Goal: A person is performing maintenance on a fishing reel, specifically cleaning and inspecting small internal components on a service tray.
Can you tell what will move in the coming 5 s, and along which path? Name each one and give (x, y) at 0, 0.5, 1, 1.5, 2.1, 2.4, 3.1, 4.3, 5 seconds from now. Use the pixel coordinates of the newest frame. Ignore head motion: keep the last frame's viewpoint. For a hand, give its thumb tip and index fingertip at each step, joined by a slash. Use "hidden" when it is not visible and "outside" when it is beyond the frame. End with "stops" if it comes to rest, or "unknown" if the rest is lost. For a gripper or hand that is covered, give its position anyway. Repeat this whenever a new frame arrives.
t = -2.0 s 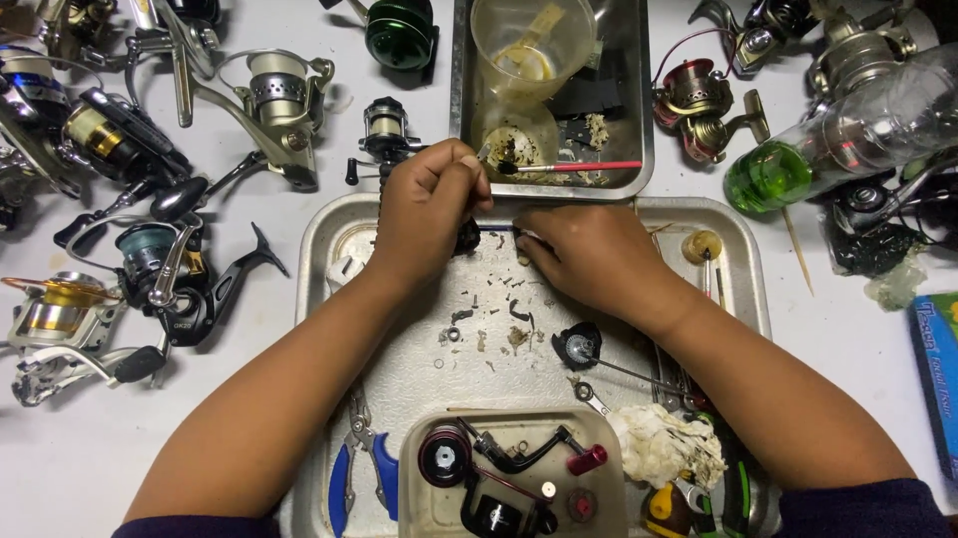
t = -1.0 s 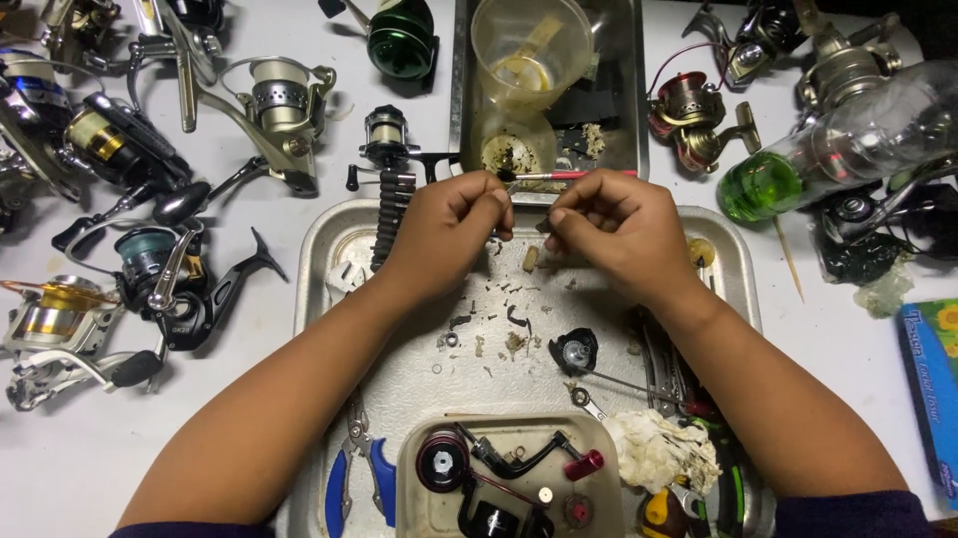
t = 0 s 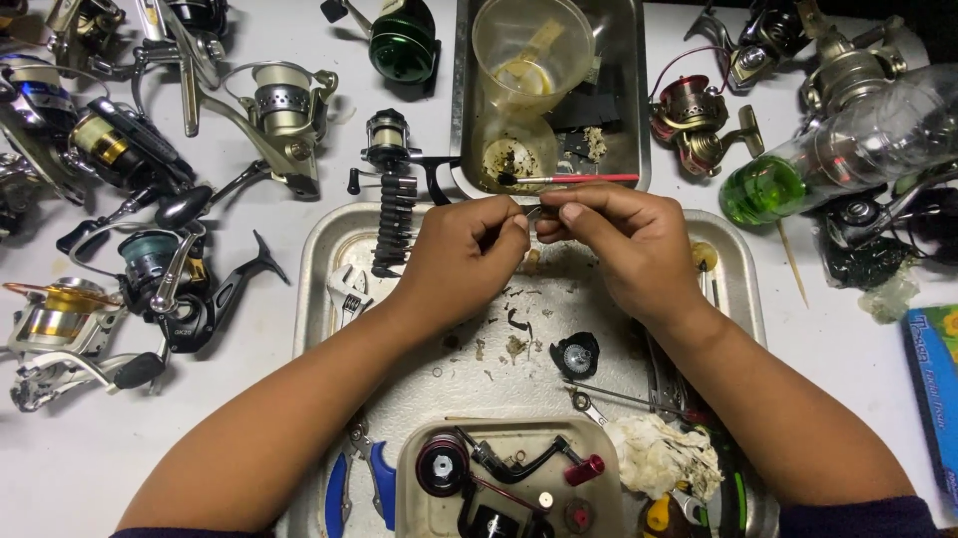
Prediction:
small dark metal reel part: (533, 215) (539, 219) (541, 225) (542, 224) (539, 223) (538, 236) (540, 229) (538, 225) (539, 217)
left hand: (519, 219)/(516, 247) (530, 230)/(525, 256) (530, 233)/(530, 258) (532, 232)/(531, 259) (531, 233)/(531, 259) (529, 246)/(520, 267) (531, 242)/(533, 243) (530, 224)/(533, 236) (527, 218)/(537, 219)
right hand: (563, 207)/(547, 196) (547, 225)/(546, 218) (548, 232)/(548, 227) (550, 224)/(546, 224) (545, 229)/(544, 221) (544, 247)/(543, 238) (547, 239)/(545, 229) (543, 240)/(539, 239) (538, 232)/(532, 230)

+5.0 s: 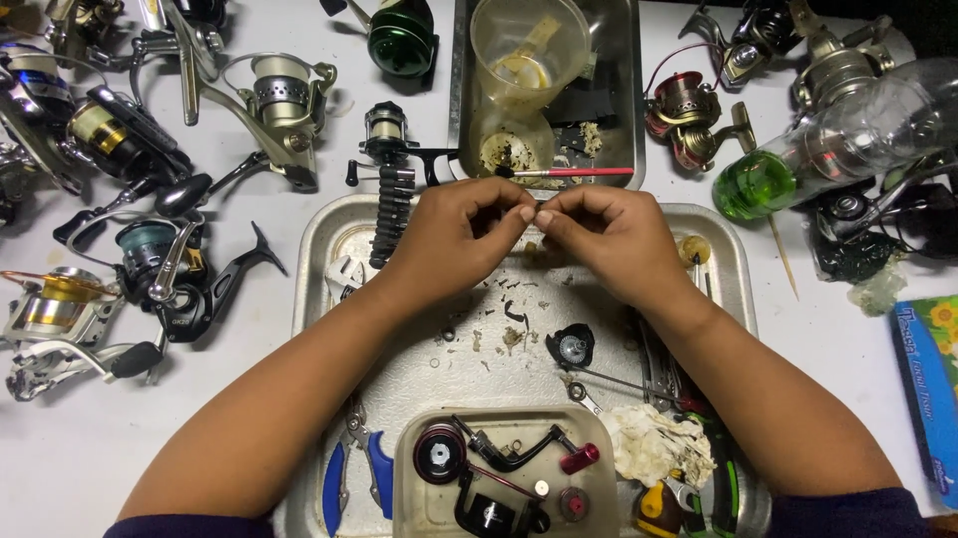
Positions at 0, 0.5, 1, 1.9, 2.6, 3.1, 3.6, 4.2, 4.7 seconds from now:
small dark metal reel part: (536, 208) (530, 208) (539, 205) (542, 216) (536, 209) (556, 195) (548, 210) (534, 208) (535, 211)
right hand: (534, 222)/(529, 221) (541, 218)/(535, 211) (542, 203)/(540, 186) (553, 214)/(544, 214) (546, 211)/(542, 212) (571, 192)/(566, 197) (568, 200)/(563, 195) (542, 216)/(537, 202) (540, 213)/(535, 220)

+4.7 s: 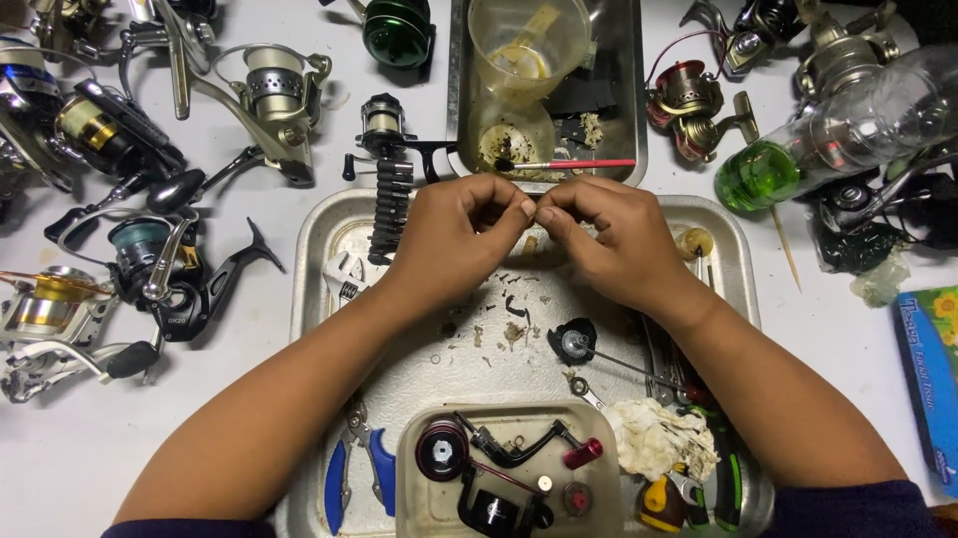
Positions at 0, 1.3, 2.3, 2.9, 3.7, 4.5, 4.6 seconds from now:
small dark metal reel part: (536, 205) (538, 192) (545, 191) (539, 175) (541, 203) stops
left hand: (522, 206)/(531, 214) (527, 198)/(532, 186) (533, 203)/(544, 179) (518, 197)/(523, 179) (537, 219)/(541, 191) (541, 227)/(539, 195) (541, 228)/(541, 199)
right hand: (541, 206)/(535, 214) (548, 202)/(547, 181) (555, 186)/(544, 199) (562, 187)/(548, 179) (551, 202)/(544, 209) (549, 211)/(543, 218) (544, 213)/(535, 220)

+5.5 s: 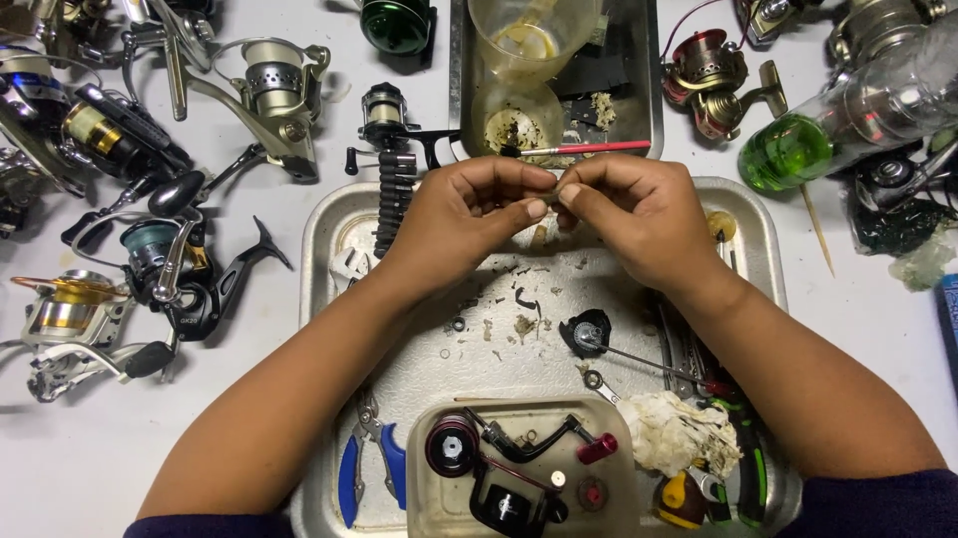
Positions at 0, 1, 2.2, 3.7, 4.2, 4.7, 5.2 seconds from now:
right hand: (564, 193)/(555, 201) (563, 192)/(539, 208) (555, 198)/(541, 208) (569, 197)/(538, 220) (555, 212)/(515, 203) (559, 206)/(517, 203) (579, 187)/(527, 197)

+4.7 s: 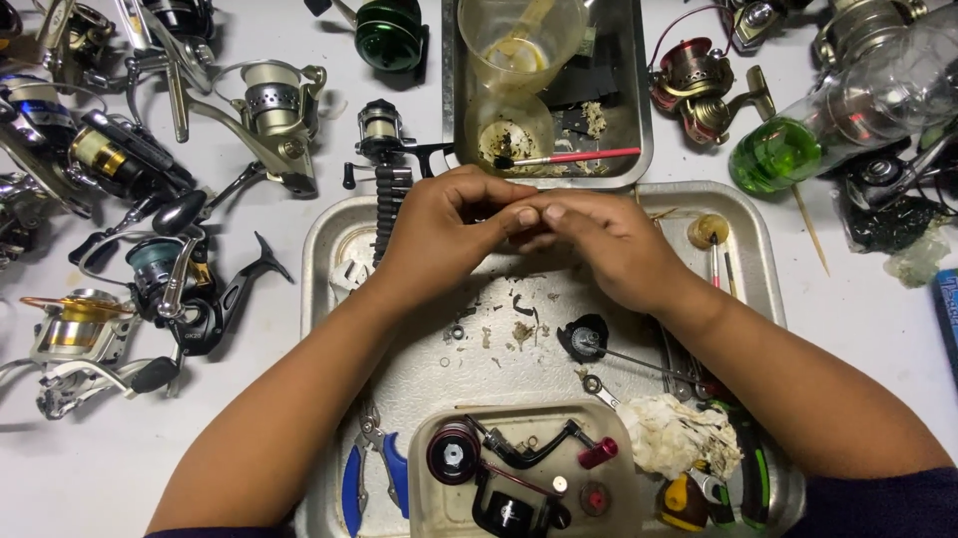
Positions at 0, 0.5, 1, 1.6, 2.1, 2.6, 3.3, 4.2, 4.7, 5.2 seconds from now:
small dark metal reel part: hidden hidden hidden hidden (548, 201) (558, 192) (565, 187) (546, 200) stops
left hand: (534, 213)/(531, 185) (536, 217)/(540, 192) (543, 224)/(540, 198) (533, 217)/(539, 192) (537, 203)/(539, 182) (521, 182)/(523, 163) (522, 194)/(521, 166) (540, 209)/(546, 195) (538, 209)/(543, 200) (537, 204)/(544, 188)
right hand: (551, 214)/(510, 212) (570, 195)/(520, 206) (556, 213)/(516, 210) (564, 221)/(523, 208) (564, 200)/(540, 195) (571, 185)/(563, 190) (567, 187)/(565, 188) (556, 192)/(548, 198) (558, 195)/(549, 203) (563, 195)/(557, 201)

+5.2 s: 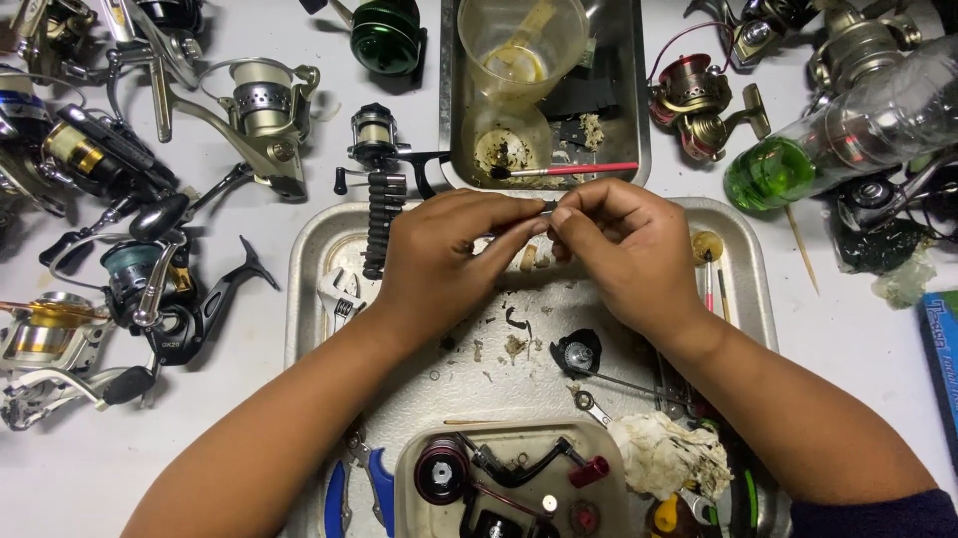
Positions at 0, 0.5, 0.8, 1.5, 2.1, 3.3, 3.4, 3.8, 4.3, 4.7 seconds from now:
small dark metal reel part: (546, 217) (546, 203) (542, 206) (549, 204) (540, 196) (549, 204) (550, 205) (546, 207) (555, 201) (557, 206)
left hand: (535, 221)/(543, 206) (529, 211)/(530, 193) (532, 214)/(531, 197) (542, 223)/(551, 205) (522, 199)/(520, 188) (534, 218)/(544, 203) (536, 214)/(543, 203) (535, 216)/(541, 197) (552, 230)/(553, 190) (550, 235)/(555, 204)
right hand: (561, 211)/(554, 217) (567, 207)/(566, 206) (552, 216)/(553, 213) (555, 216)/(559, 210) (556, 214)/(559, 190) (547, 214)/(556, 184) (548, 216)/(553, 183) (548, 220)/(552, 197) (560, 214)/(561, 196) (557, 214)/(564, 193)

